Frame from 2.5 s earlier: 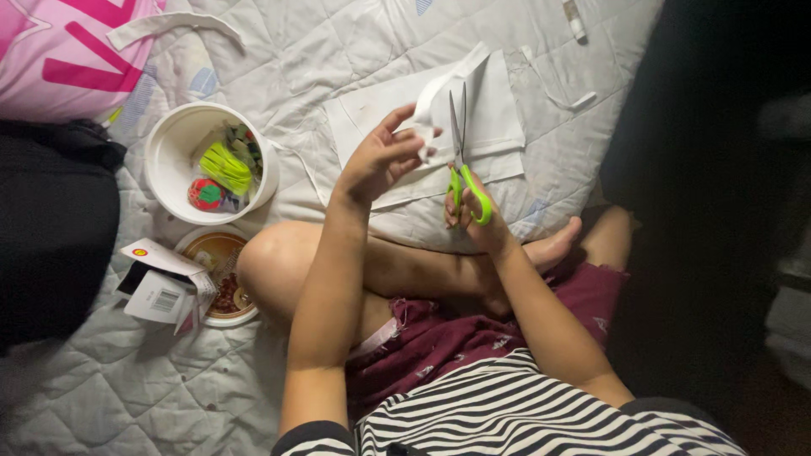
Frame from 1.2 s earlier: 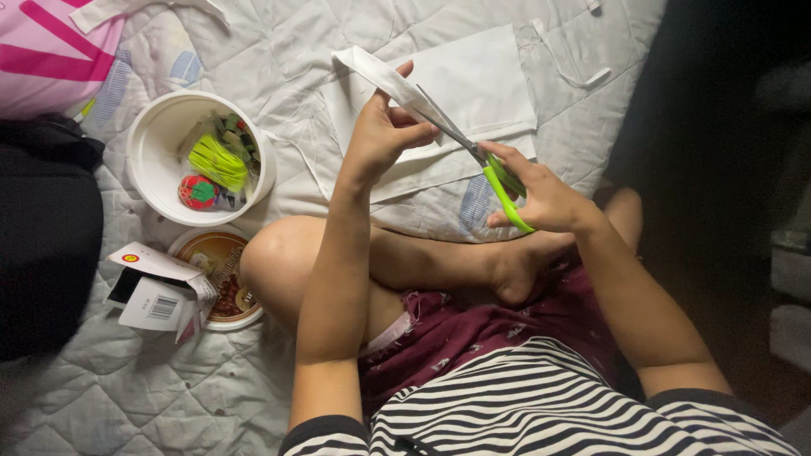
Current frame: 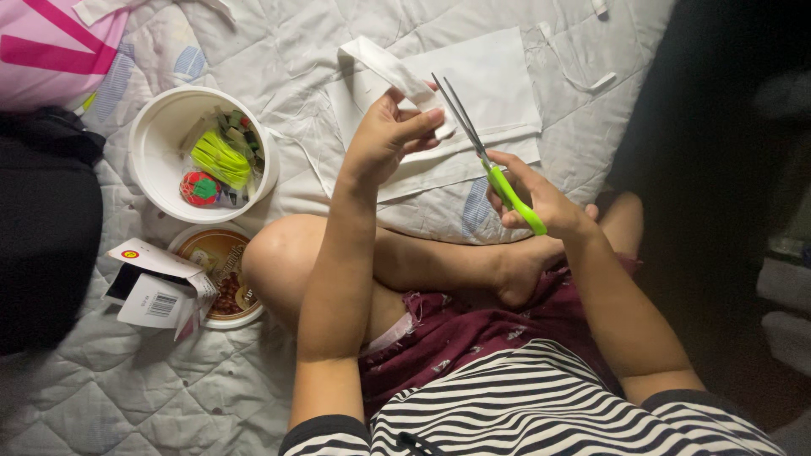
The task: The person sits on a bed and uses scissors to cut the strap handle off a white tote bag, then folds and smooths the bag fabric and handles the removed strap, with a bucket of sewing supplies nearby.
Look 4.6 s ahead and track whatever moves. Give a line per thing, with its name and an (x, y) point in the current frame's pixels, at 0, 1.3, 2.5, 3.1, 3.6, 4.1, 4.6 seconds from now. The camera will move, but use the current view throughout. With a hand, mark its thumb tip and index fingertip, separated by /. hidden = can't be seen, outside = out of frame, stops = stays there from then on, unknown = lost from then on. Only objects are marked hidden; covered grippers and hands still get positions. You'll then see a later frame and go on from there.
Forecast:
green-handled scissors: (487, 162) (515, 176) (500, 177) (482, 173) stops
white fabric strap: (399, 76) (362, 76) (375, 79) (396, 81) (396, 77) (403, 71) (405, 77)
left hand: (435, 114)/(430, 88) (407, 93)/(398, 66) (421, 104)/(411, 67) (441, 136)/(439, 77) (440, 136)/(440, 80) (429, 117)/(427, 71) (431, 117)/(431, 73)
right hand: (502, 227)/(483, 154) (571, 218)/(494, 171) (560, 215)/(483, 181) (548, 206)/(461, 175) (522, 219)/(467, 173) (520, 220)/(471, 177) (527, 225)/(467, 178)

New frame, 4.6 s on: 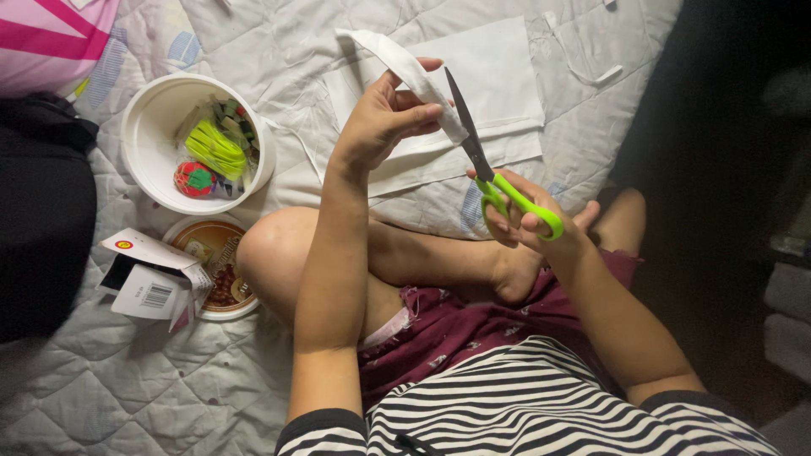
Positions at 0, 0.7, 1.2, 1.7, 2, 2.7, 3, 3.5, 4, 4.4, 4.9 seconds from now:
green-handled scissors: (485, 174) (487, 179) (484, 178) (484, 179) (482, 176) (484, 176) (479, 177) (477, 169) (475, 166) (469, 170) (468, 163)
white fabric strap: (408, 67) (415, 69) (423, 80) (426, 78) (434, 87) (441, 91) (429, 79) (442, 93) (442, 88) (430, 82) (435, 88)
left hand: (435, 109)/(435, 64) (427, 93)/(425, 49) (435, 106)/(436, 53) (427, 92)/(426, 50) (438, 100)/(439, 52) (448, 116)/(452, 63) (429, 86)/(431, 51) (440, 100)/(445, 58) (446, 109)/(455, 80) (420, 77)/(429, 73) (430, 90)/(436, 88)
right hand: (531, 222)/(470, 173) (519, 233)/(475, 178) (516, 231)/(471, 179) (516, 232)/(473, 178) (514, 226)/(476, 185) (520, 220)/(481, 194) (514, 223)/(472, 177) (506, 217)/(469, 153) (501, 217)/(470, 147) (502, 224)/(472, 145) (504, 216)/(471, 139)

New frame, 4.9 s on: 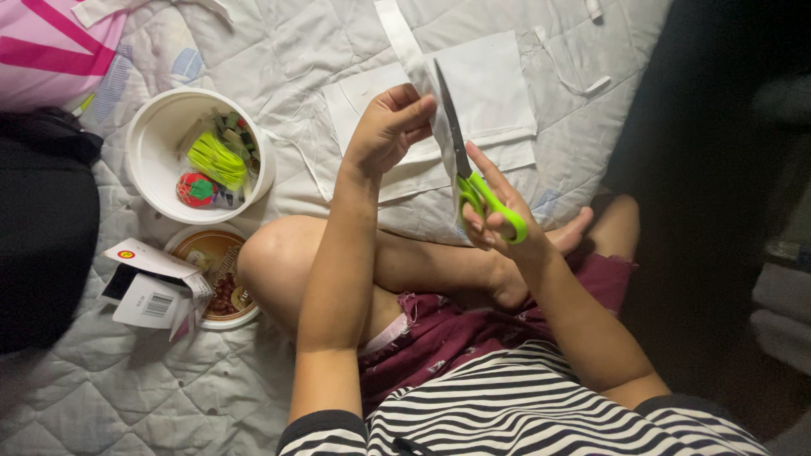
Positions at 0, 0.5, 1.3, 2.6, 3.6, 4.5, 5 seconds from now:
green-handled scissors: (464, 170) (465, 168) (466, 163) (482, 162) (548, 55) stops
white fabric strap: (431, 99) (434, 101) (441, 109) (464, 136) (439, 95) (449, 111) (428, 120)
left hand: (426, 101)/(432, 99) (425, 103)/(425, 103) (429, 100)/(433, 103) (464, 157)/(459, 160) (434, 102)/(441, 79) (438, 108)/(447, 85) (422, 118)/(435, 111)
right hand: (499, 220)/(466, 147) (495, 222)/(467, 148) (506, 217)/(468, 143) (520, 206)/(482, 138) (509, 97)/(515, 81) (544, 47)/(529, 58) (616, 3)/(602, 36)

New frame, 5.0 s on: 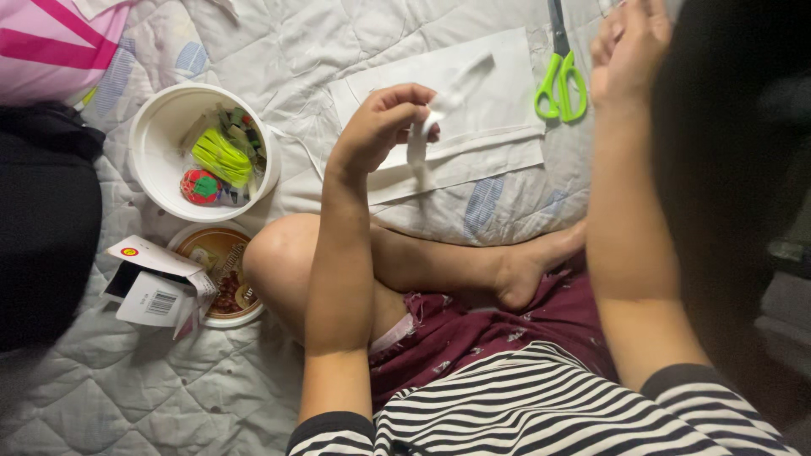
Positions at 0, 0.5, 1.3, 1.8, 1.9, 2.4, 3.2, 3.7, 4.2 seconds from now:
white fabric strap: (431, 114) (438, 89) (322, 73) (369, 95) (368, 93) (408, 83) (393, 72) (383, 67) (438, 73)
left hand: (425, 112)/(438, 105) (436, 100)/(441, 112) (280, 41)/(299, 40) (325, 52)/(354, 46) (325, 54)/(355, 45) (398, 77)/(391, 48) (377, 64)/(364, 41) (369, 61)/(353, 33) (432, 94)/(420, 49)
right hand: outside/(608, 29) (493, 54)/(489, 74) (649, 2)/(643, 5) (414, 105)/(410, 88) (395, 112)/(391, 103) (457, 53)/(449, 58) (434, 116)/(433, 103) (552, 36)/(554, 36) (440, 57)/(434, 57)

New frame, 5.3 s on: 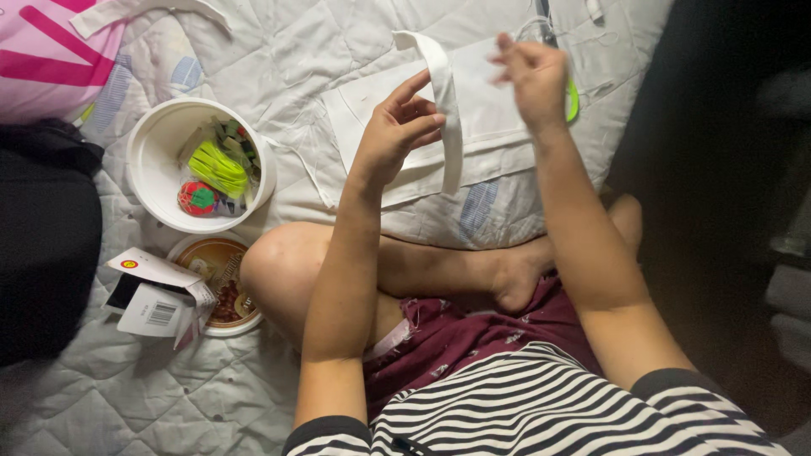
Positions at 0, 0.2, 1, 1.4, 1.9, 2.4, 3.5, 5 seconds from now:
white fabric strap: (445, 91) (442, 92) (417, 98) (390, 84) (357, 70) (340, 78) (417, 95) (249, 91)
left hand: (438, 121)/(433, 72) (438, 122)/(436, 79) (392, 80)/(403, 88) (361, 71)/(375, 77) (343, 64)/(326, 45) (325, 63)/(316, 32) (403, 89)/(430, 100) (182, 81)/(206, 62)
right hand: (500, 43)/(495, 53) (455, 66)/(452, 63) (433, 101)/(431, 91) (501, 63)/(502, 62) (416, 141)/(420, 128) (499, 88)/(509, 58) (502, 27)/(492, 33) (482, 110)/(476, 107)

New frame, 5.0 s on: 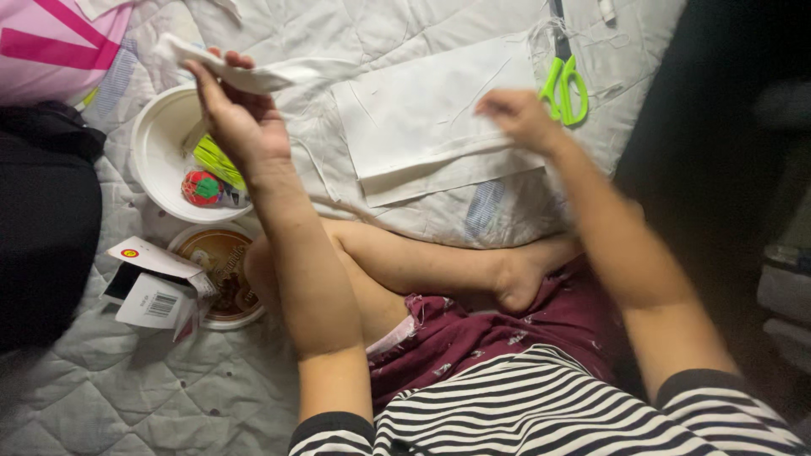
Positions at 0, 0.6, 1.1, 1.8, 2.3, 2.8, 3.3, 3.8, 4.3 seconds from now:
white fabric strap: (257, 79) (295, 79) (304, 76) (200, 52) (388, 76) (405, 88) (414, 80) (403, 91) (368, 91)
white tote bag fabric panel: (437, 106) (437, 106) (437, 106) (435, 147) stops
left hand: (190, 65)/(215, 48) (240, 58)/(268, 46) (267, 52)/(289, 42) (247, 62)/(235, 49) (414, 85)/(404, 79) (433, 108)/(419, 86) (418, 93)/(404, 80) (385, 75)/(374, 65) (320, 64)/(314, 47)
right hand: (490, 107)/(484, 103) (492, 92)/(490, 53) (465, 102)/(476, 68) (433, 188)/(433, 169) (419, 121)/(429, 111) (442, 105)/(450, 101) (418, 135)/(424, 129) (448, 118)/(449, 123) (477, 152)/(482, 148)

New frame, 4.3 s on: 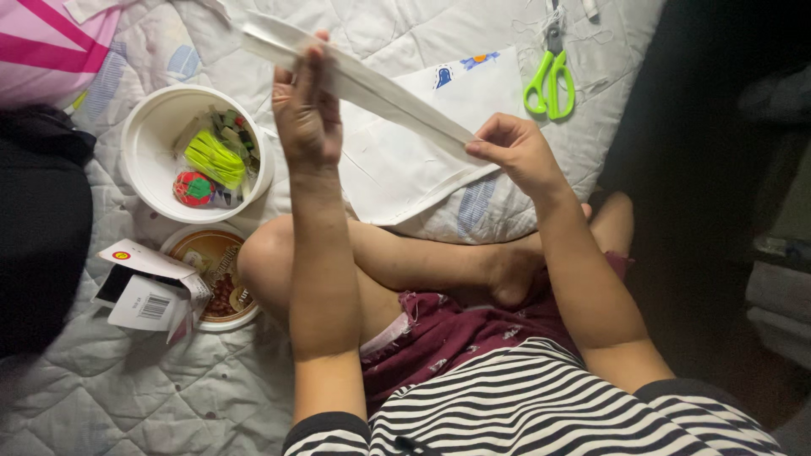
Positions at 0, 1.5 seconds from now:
white fabric strap: (361, 86) (407, 95)
left hand: (312, 58)/(305, 41) (336, 142)/(324, 134)
right hand: (472, 148)/(477, 144) (483, 57)/(499, 54)

